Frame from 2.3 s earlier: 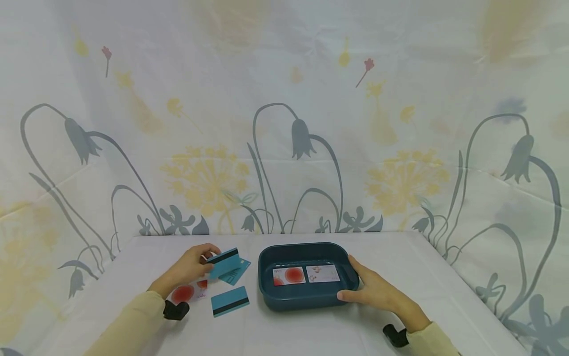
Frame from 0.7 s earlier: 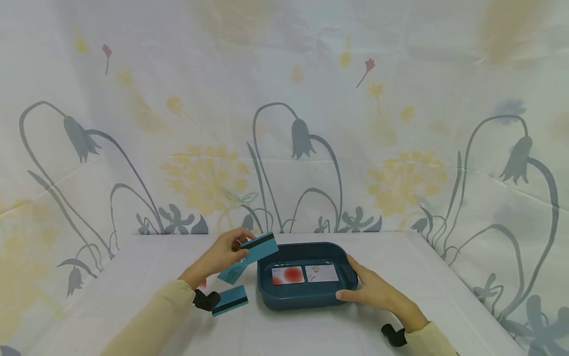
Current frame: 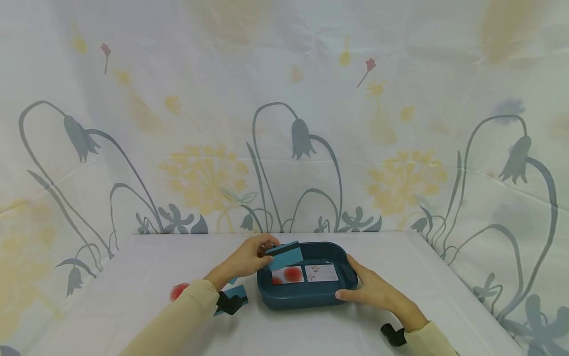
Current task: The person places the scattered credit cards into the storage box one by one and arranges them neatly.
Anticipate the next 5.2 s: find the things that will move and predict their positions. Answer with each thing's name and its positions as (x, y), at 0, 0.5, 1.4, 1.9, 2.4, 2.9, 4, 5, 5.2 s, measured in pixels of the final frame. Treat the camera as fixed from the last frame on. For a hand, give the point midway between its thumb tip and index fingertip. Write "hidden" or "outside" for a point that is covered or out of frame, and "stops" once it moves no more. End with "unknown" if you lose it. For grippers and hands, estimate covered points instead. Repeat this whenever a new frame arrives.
teal card with black stripe: (284, 256) (298, 263) (314, 276) (319, 283) (321, 284) (324, 286) stops
left hand: (280, 252) (294, 258) (310, 271) (315, 275) (316, 276) (320, 280) (322, 283) (320, 277) (318, 275)

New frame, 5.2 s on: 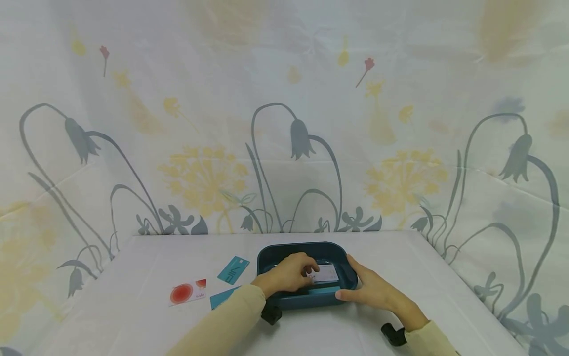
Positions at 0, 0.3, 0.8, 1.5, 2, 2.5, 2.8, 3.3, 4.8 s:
left hand: (318, 275) (310, 275) (291, 276) (253, 276) (225, 278) (201, 278) (197, 283) (191, 289) (190, 292)

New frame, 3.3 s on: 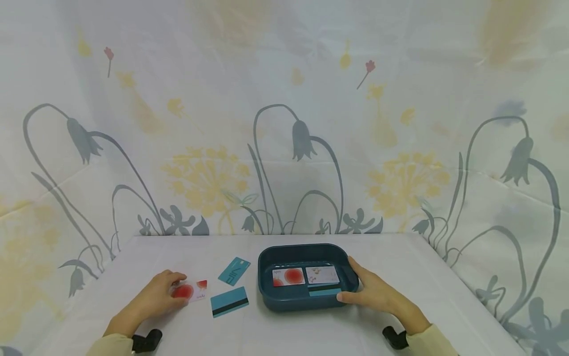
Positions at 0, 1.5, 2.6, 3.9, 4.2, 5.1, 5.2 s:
red and white card: (189, 292) (188, 290) (187, 287) (185, 290) (187, 288) (201, 279) (204, 277)
left hand: (192, 290) (190, 293) (191, 290) (184, 286) (188, 284) (201, 275) (203, 273)

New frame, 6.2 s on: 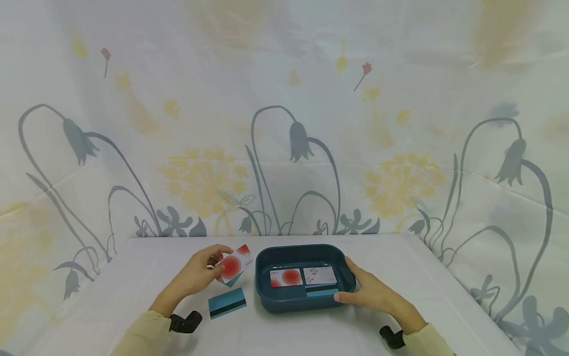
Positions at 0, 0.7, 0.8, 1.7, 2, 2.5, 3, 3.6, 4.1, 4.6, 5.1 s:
red and white card: (235, 264) (262, 261) (264, 262) (284, 272) (288, 276) (290, 283) (290, 286) (289, 286) (289, 289) stops
left hand: (233, 259) (259, 257) (262, 257) (282, 265) (286, 269) (289, 274) (289, 277) (286, 276) (285, 281) (286, 284) (286, 287)

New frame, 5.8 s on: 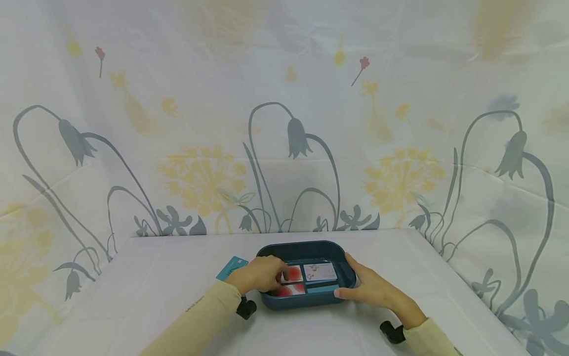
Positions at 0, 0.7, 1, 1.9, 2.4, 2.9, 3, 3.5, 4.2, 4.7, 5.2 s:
left hand: (287, 283) (287, 280) (288, 275) (256, 264) (241, 268) (241, 269) (240, 269) (239, 270) (234, 271) stops

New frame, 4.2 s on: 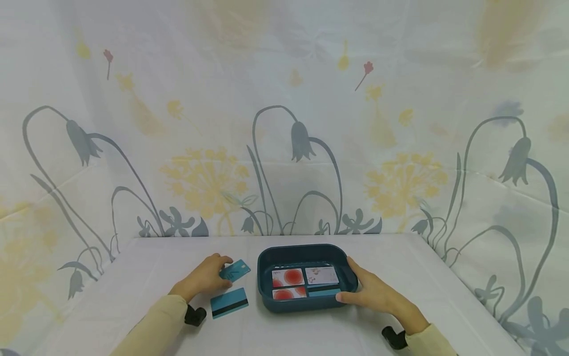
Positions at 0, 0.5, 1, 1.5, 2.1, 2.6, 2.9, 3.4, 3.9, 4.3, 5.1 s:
teal card with chip and pattern: (235, 271) (236, 271) (237, 272) (237, 271) (240, 273) (239, 274) (239, 274) (239, 274) (239, 273) (236, 268) (240, 252)
left hand: (235, 273) (233, 273) (234, 274) (235, 274) (233, 275) (237, 274) (237, 275) (238, 275) (237, 275) (236, 270) (240, 253)

